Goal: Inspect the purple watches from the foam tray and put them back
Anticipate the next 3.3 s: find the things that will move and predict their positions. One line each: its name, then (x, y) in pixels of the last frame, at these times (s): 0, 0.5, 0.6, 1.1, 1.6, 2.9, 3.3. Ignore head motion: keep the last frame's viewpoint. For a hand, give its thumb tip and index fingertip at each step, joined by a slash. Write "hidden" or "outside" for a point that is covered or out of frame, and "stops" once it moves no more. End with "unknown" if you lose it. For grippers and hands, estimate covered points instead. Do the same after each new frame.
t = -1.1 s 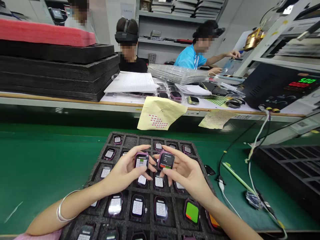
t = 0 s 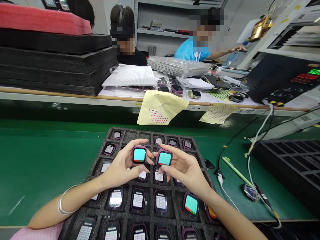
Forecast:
purple smartwatch: (139, 155) (132, 144) (132, 137) stops
purple smartwatch: (165, 158) (146, 135) (143, 137) (146, 138) stops
purple smartwatch: (117, 135) (117, 135) (117, 135) (118, 134) (118, 134) (134, 156) (135, 155)
purple smartwatch: (158, 141) (159, 140) (159, 140) (159, 140) (164, 133) (161, 155) (166, 160)
left hand: (148, 165)/(149, 141) (139, 150)/(139, 132) (138, 143)/(139, 131) (123, 137)/(128, 131) (124, 136)/(123, 130) (140, 151)/(143, 147) (139, 158)/(144, 146)
right hand: (162, 167)/(159, 144) (145, 142)/(144, 130) (145, 142)/(142, 131) (160, 145)/(156, 137) (163, 136)/(161, 131) (162, 151)/(156, 143) (166, 165)/(160, 147)

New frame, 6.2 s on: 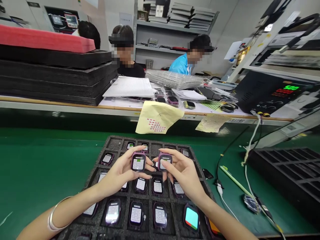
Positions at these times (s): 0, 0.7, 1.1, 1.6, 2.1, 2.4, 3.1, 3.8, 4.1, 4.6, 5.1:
purple smartwatch: (138, 162) (133, 158) (133, 161) (133, 159) (133, 159) (131, 159) (116, 141) (118, 145) stops
purple smartwatch: (165, 161) (160, 162) (162, 166) (158, 164) (158, 162) (157, 162) (157, 150) stops
purple smartwatch: (170, 147) (170, 147) (170, 147) (170, 147) (170, 147) (170, 147) (170, 147) (175, 154) (176, 154) (170, 157) (164, 161)
purple smartwatch: (185, 153) (185, 153) (185, 153) (185, 153) (185, 153) (185, 153) (186, 154) (186, 154) (188, 153) (185, 157) (178, 165)
left hand: (143, 169)/(147, 147) (143, 166)/(143, 143) (141, 165)/(144, 148) (140, 173)/(144, 146) (142, 171)/(143, 146) (141, 167)/(141, 146) (121, 147)/(121, 139) (169, 158)/(169, 152) (171, 158)/(171, 150) (156, 163)/(157, 150) (150, 168)/(158, 153)
right hand: (162, 161)/(159, 150) (160, 168)/(157, 147) (163, 161)/(157, 150) (158, 168)/(154, 149) (160, 171)/(156, 147) (156, 173)/(154, 147) (159, 152)/(155, 140) (186, 159)/(183, 152) (184, 155)/(184, 150) (181, 164)/(181, 150) (176, 162)/(171, 153)

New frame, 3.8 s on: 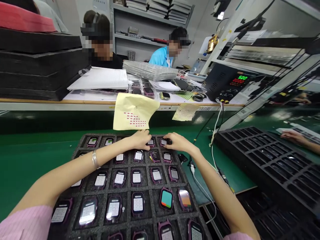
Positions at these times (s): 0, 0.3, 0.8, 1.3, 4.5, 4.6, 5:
purple smartwatch: (150, 142) (152, 142) (134, 145) (123, 149) hidden hidden (124, 147)
purple smartwatch: (164, 141) (164, 140) (158, 143) (151, 152) (145, 146) (145, 148) (149, 150)
left hand: (149, 147)/(149, 141) (150, 147)/(151, 139) (132, 153)/(133, 140) (124, 159)/(134, 143) unknown
right hand: (164, 145)/(162, 140) (162, 143)/(162, 138) (156, 150)/(157, 138) (150, 149)/(146, 141) (145, 152)/(144, 134) (145, 154)/(144, 135) (148, 148)/(146, 139)

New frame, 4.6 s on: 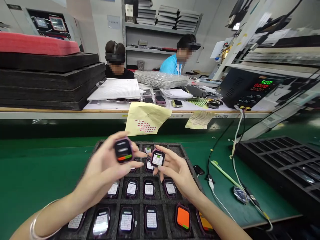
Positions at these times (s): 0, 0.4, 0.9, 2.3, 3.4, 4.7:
purple smartwatch: (123, 150) (141, 161) (138, 161) (135, 159) (162, 151) (159, 150)
purple smartwatch: (158, 159) (162, 161) (160, 162) (158, 161) (174, 151) (174, 151)
purple smartwatch: (167, 169) (167, 169) (167, 169) (167, 169) (167, 169) (145, 160)
purple smartwatch: hidden hidden hidden hidden (181, 170) (174, 164)
left hand: (138, 161)/(136, 138) (149, 171)/(149, 150) (145, 160)/(148, 147) (144, 169)/(144, 145) (168, 156)/(164, 147) (149, 171)/(152, 161)
right hand: (159, 166)/(157, 145) (161, 160)/(158, 150) (160, 168)/(158, 149) (156, 170)/(155, 149) (182, 179)/(178, 165) (172, 174)/(171, 154)

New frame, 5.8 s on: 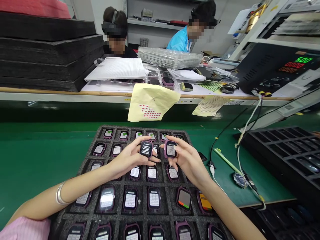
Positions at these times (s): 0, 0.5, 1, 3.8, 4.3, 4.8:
purple smartwatch: (146, 149) (147, 152) (145, 151) hidden hidden (111, 127)

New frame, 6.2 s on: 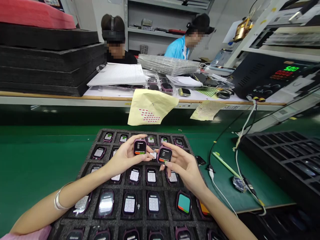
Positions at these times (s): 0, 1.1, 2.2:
purple smartwatch: (140, 147) (142, 151) (171, 158)
purple smartwatch: (165, 155) (162, 158) (187, 160)
left hand: (150, 155)/(148, 137) (151, 158)/(149, 140) (170, 167)/(173, 155)
right hand: (165, 161)/(163, 142) (161, 167)/(160, 143) (186, 159)/(181, 150)

